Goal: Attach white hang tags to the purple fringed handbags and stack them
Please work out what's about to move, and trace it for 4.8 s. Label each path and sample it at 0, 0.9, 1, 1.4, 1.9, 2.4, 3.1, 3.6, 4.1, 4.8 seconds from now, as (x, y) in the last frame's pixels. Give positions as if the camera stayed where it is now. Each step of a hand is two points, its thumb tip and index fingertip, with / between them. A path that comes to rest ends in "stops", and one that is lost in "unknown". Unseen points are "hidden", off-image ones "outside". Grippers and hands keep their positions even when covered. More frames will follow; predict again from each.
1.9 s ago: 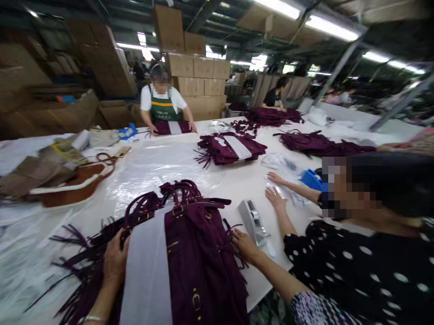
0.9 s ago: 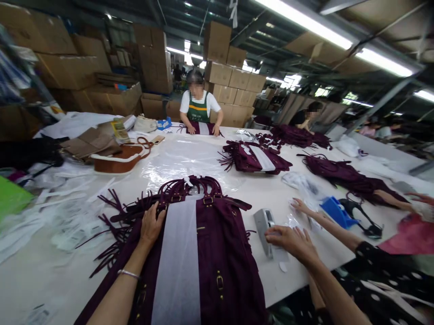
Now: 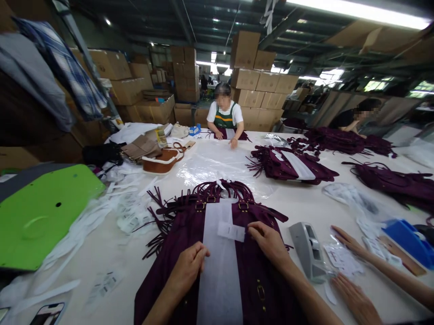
white barcode hang tag: (231, 232) (235, 258) (237, 252) (237, 239) (236, 227) (214, 228) (209, 226) (200, 223) (195, 231) (195, 224)
left hand: (209, 249)/(210, 259) (202, 212)/(201, 219) (194, 205)/(197, 209) (193, 206)/(200, 203) (194, 208)/(198, 208) (188, 210)/(187, 212) (197, 210)/(195, 211) (196, 208)/(196, 211) (194, 214)/(194, 213) (191, 211)/(191, 213)
right hand: (250, 228)/(249, 228) (206, 220)/(207, 227) (205, 212)/(206, 221) (205, 207)/(205, 211) (200, 206)/(202, 209) (202, 215)/(201, 215) (211, 214)/(207, 209) (201, 211)/(195, 207) (194, 217)/(188, 219) (198, 212)/(196, 214)

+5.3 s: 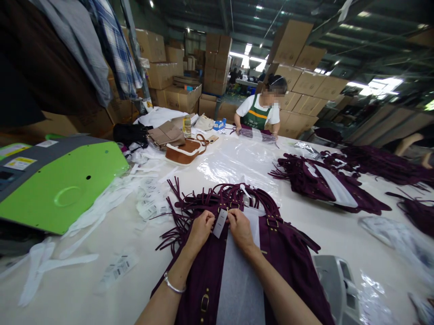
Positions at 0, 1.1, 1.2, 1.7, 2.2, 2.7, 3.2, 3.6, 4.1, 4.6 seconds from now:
white barcode hang tag: (220, 223) hidden hidden (218, 234) (226, 235) (219, 236) (224, 236) (223, 229) (209, 230) hidden
left hand: (214, 219)/(214, 221) (219, 220)/(220, 223) (219, 220)/(220, 223) (221, 219)/(222, 222) (223, 219)/(224, 222) (219, 218)/(220, 223) (219, 217)/(222, 222) (224, 222)/(221, 212) (201, 232)/(206, 216) (206, 259)/(205, 225)
right hand: (230, 214)/(227, 216) (225, 221)/(222, 223) (225, 222)/(221, 224) (224, 222)/(223, 224) (226, 218)/(226, 221) (223, 220)/(223, 225) (226, 218)/(225, 222) (228, 216)/(228, 220) (229, 218)/(228, 216) (211, 245)/(203, 233)

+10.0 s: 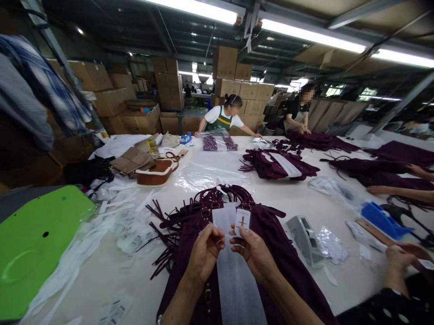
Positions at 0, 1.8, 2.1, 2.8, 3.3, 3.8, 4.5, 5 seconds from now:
white hang tag in clear plastic sleeve: (242, 223) hidden hidden hidden (238, 238) (237, 231) (232, 218) (232, 218)

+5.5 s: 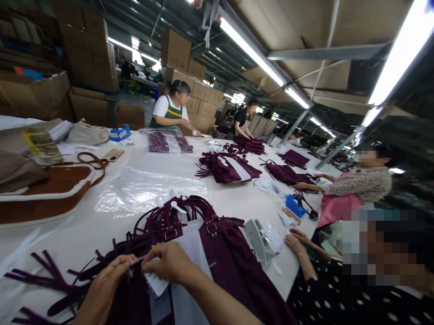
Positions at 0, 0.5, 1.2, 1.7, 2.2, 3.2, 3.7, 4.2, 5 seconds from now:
purple fringed handbag with white paper band: (190, 284) (190, 284) (190, 284) (190, 284) (190, 284) (190, 284) (190, 284) (199, 319) (215, 277)
white hang tag in clear plastic sleeve: (157, 283) (149, 265) (155, 248) (142, 261) (143, 284) outside outside outside (176, 244)
left hand: (132, 262)/(132, 263) (127, 266)/(125, 263) (124, 266)/(120, 264) (132, 258)/(130, 259) (149, 267)/(149, 263) outside outside outside (167, 311)/(132, 324)
right hand: (141, 269)/(141, 265) (147, 275)/(147, 255) (152, 254)/(150, 255) (142, 265)/(145, 267) (148, 259)/(146, 250) (197, 302)/(189, 301) unknown

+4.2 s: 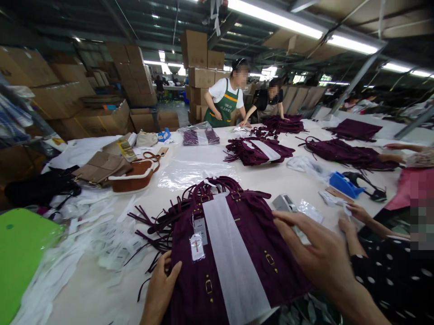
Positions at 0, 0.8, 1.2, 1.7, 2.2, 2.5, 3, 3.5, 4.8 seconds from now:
purple fringed handbag with white paper band: (231, 253) (239, 227) (259, 147) (264, 149) stops
white hang tag in clear plastic sleeve: (197, 246) (206, 200) (237, 129) (249, 142) stops
white hang tag in clear plastic sleeve: hidden hidden hidden hidden hidden hidden hidden (302, 217) (226, 236)
left hand: (179, 259)/(173, 253) (199, 211)/(184, 217) (249, 124)/(243, 123) (215, 198)/(210, 191) (208, 225)/(200, 214) (208, 225)/(200, 215) (207, 225)/(200, 215) (213, 220)/(207, 209) (230, 239)/(229, 243)

